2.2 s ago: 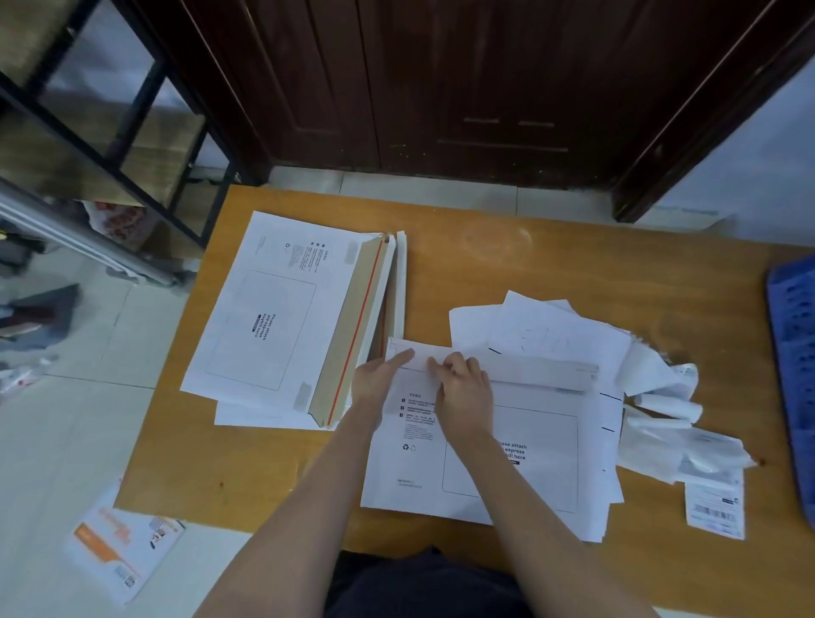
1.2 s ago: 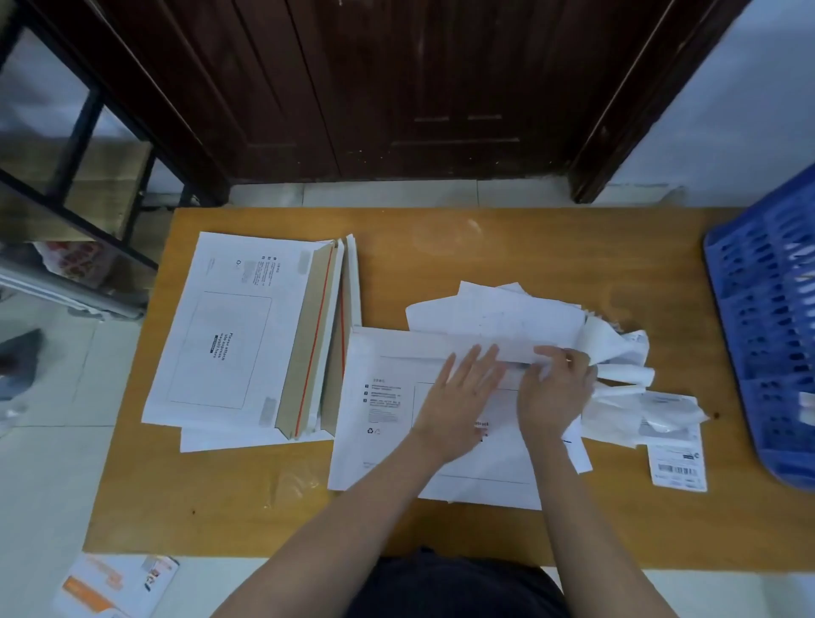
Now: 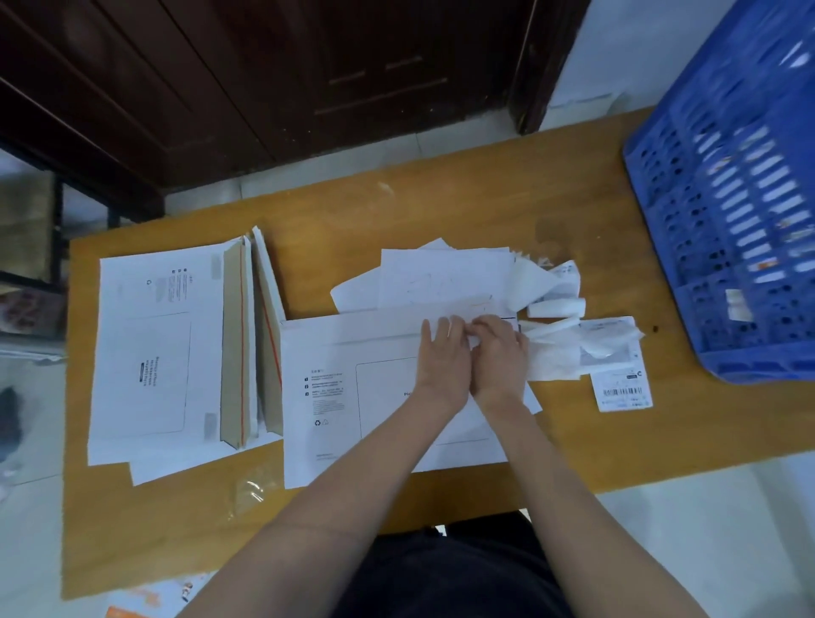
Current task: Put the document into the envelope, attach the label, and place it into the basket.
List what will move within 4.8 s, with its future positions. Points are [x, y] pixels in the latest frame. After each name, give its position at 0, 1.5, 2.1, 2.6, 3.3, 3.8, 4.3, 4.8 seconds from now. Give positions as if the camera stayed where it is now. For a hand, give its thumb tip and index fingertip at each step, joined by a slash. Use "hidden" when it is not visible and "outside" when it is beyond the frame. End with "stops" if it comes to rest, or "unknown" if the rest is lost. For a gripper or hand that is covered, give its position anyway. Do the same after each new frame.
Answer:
white shipping label: [604, 339] [574, 330] [476, 316] [419, 311] [388, 323] [379, 327] [375, 337] [384, 340]
left hand: [460, 364]/[462, 320] [592, 345]/[587, 324] [470, 317]/[476, 316] [413, 320]/[413, 315] [374, 328]/[383, 319] [376, 317]/[371, 336] [367, 321]/[362, 335] [377, 328]/[367, 345]
right hand: [478, 344]/[467, 330] [610, 319]/[588, 319] [477, 320]/[480, 305] [432, 329]/[429, 316] [398, 327]/[385, 320] [375, 339]/[373, 333] [367, 333]/[362, 336] [376, 309]/[377, 339]

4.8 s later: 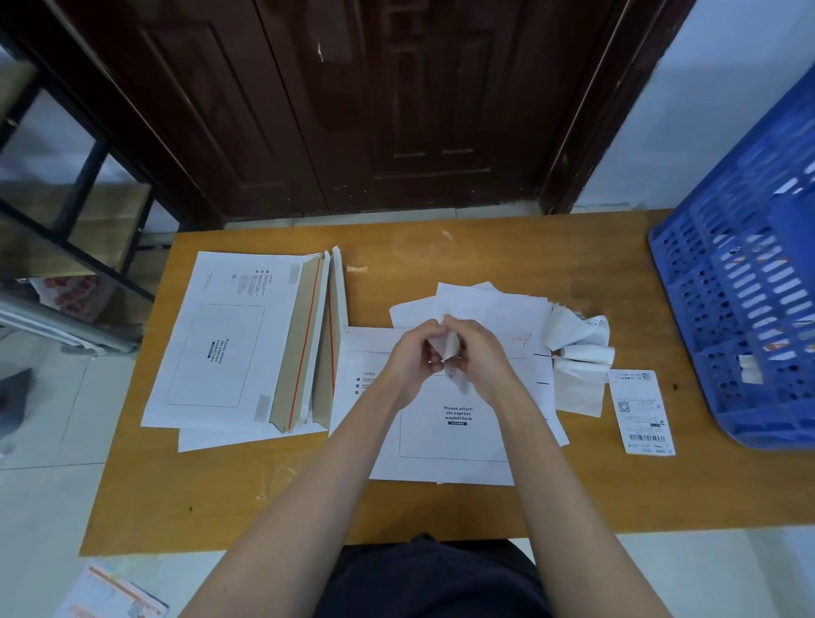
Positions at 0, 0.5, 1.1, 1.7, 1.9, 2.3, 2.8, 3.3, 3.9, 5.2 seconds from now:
white shipping label: [446, 345] [443, 344] [440, 345] [425, 347] [419, 340] [432, 327] [423, 346] [425, 363] [429, 375] [437, 378]
white label backing paper: hidden hidden hidden hidden hidden hidden hidden [409, 360] [393, 372] [357, 374]
left hand: [443, 332]/[436, 342] [442, 306]/[457, 322] [432, 309]/[452, 327] [414, 305]/[423, 329] [405, 305]/[420, 322] [416, 284]/[417, 321] [406, 312]/[413, 342] [393, 338]/[406, 363] [369, 347]/[380, 368] [322, 354]/[321, 363]
right hand: [448, 315]/[445, 339] [440, 317]/[444, 335] [441, 313]/[448, 336] [423, 325]/[433, 341] [425, 323]/[425, 336] [448, 302]/[405, 325] [444, 314]/[434, 344] [449, 338]/[440, 365] [460, 347]/[451, 373] [486, 356]/[480, 387]

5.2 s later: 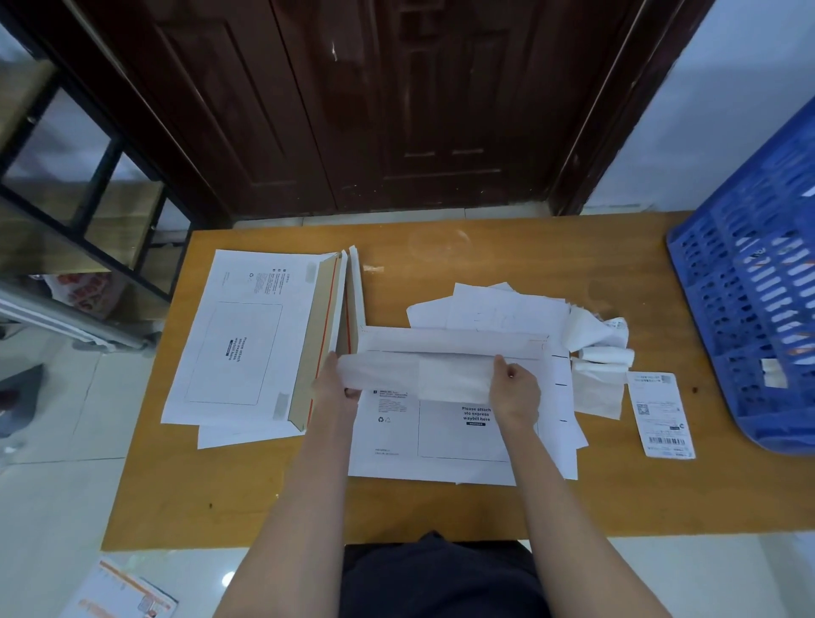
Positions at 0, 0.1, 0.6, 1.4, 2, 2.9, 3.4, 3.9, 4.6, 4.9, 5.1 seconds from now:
white shipping label: [456, 378] [458, 380] [515, 407] [569, 420] [567, 420] [481, 367] [464, 380] [479, 396] [494, 383] stops
white label backing paper: [377, 373] [379, 373] [359, 364] [616, 329] [620, 323] [619, 338] stops
left hand: [341, 353]/[340, 362] [343, 353]/[344, 361] [361, 326]/[365, 354] [618, 339]/[624, 315] [614, 331]/[603, 305] [457, 372]/[467, 348] [446, 362]/[453, 356] [484, 383]/[486, 374] [502, 386]/[484, 357] [482, 379]/[498, 359] [483, 373]/[494, 357]
right hand: [506, 357]/[501, 387] [506, 357]/[503, 387] [533, 364]/[535, 398] [586, 389]/[566, 407] [590, 388]/[570, 410] [455, 389]/[479, 382] [463, 382]/[479, 405] [474, 389]/[482, 370] [500, 387]/[494, 385] [484, 392]/[492, 383] [482, 398]/[496, 384]

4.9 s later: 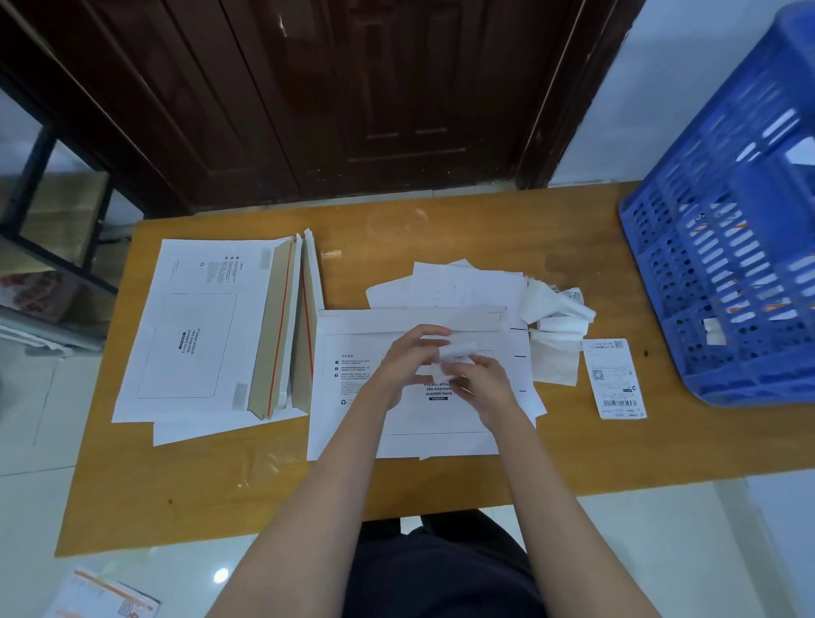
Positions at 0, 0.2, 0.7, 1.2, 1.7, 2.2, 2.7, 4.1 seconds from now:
white shipping label: [452, 358] [449, 359] [434, 365] [443, 372] [440, 383] [443, 378] stops
left hand: [438, 355]/[453, 334] [439, 348]/[450, 332] [421, 343]/[427, 347] [439, 359]/[442, 368] [424, 358]/[425, 389] [429, 363]/[422, 368] [422, 352]/[419, 361] [415, 353]/[414, 359]
right hand: [442, 367]/[451, 359] [440, 373]/[455, 359] [445, 373]/[451, 354] [456, 382]/[443, 346] [448, 383]/[436, 366] [455, 374]/[456, 362] [456, 368]/[456, 355] [454, 366]/[456, 356]

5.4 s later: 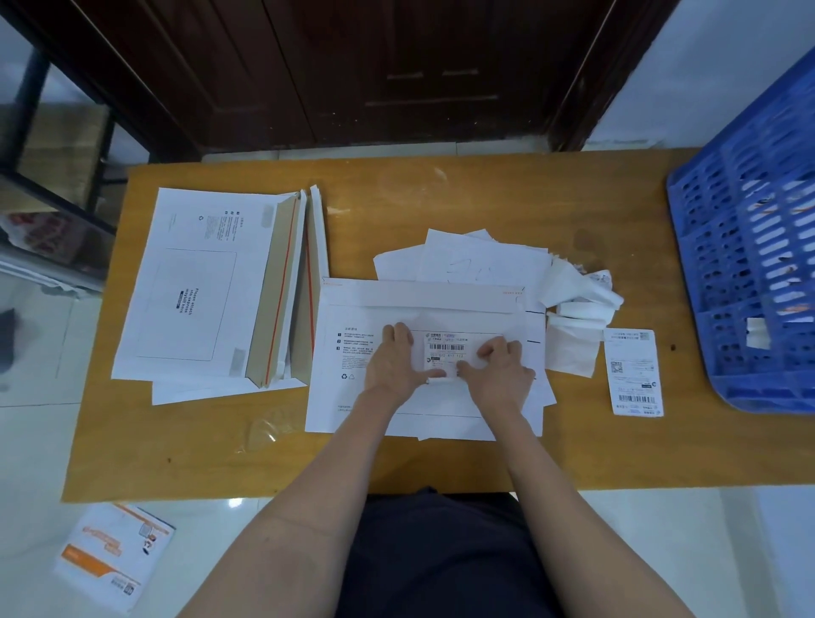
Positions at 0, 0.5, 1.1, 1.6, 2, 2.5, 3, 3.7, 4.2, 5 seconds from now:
white shipping label: [446, 354] [448, 365] [446, 375] [446, 376] [445, 380] [445, 382] [444, 382] [447, 383] [447, 383] [456, 343]
left hand: [445, 371]/[406, 342] [441, 388]/[409, 349] [435, 413]/[414, 355] [442, 417]/[414, 356] [437, 421]/[412, 355] [427, 369]/[401, 359] [420, 350]/[399, 356] [431, 423]/[403, 372] [363, 372]/[302, 358] [566, 340]/[523, 303]
right hand: [461, 362]/[484, 355] [462, 382]/[480, 367] [465, 410]/[479, 366] [449, 412]/[476, 375] [469, 424]/[475, 379] [464, 412]/[476, 373] [459, 400]/[479, 362] [477, 411]/[486, 372] [487, 398]/[533, 383] [558, 337]/[522, 331]

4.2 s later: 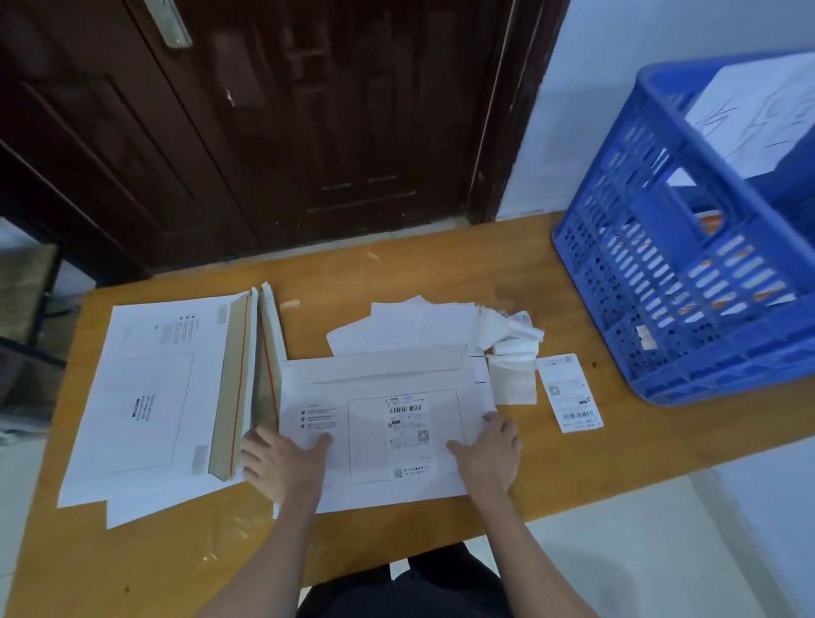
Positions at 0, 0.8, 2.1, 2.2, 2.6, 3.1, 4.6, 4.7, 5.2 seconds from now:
white and orange express envelope: [382, 429] [382, 403] [372, 324] [385, 345] [403, 378] [404, 386] outside outside outside
white shipping label: [410, 436] [409, 391] hidden hidden hidden hidden hidden hidden hidden
left hand: [330, 441]/[267, 440] [497, 367]/[458, 345] [308, 302]/[320, 275] [314, 321]/[313, 306] [327, 372]/[323, 372] [328, 386]/[321, 390] outside outside [805, 148]/[771, 143]
right hand: [450, 441]/[487, 418] [492, 368]/[464, 370] [472, 346]/[472, 356] [487, 349]/[493, 351] [490, 357]/[503, 356] [488, 368]/[502, 363] outside outside outside

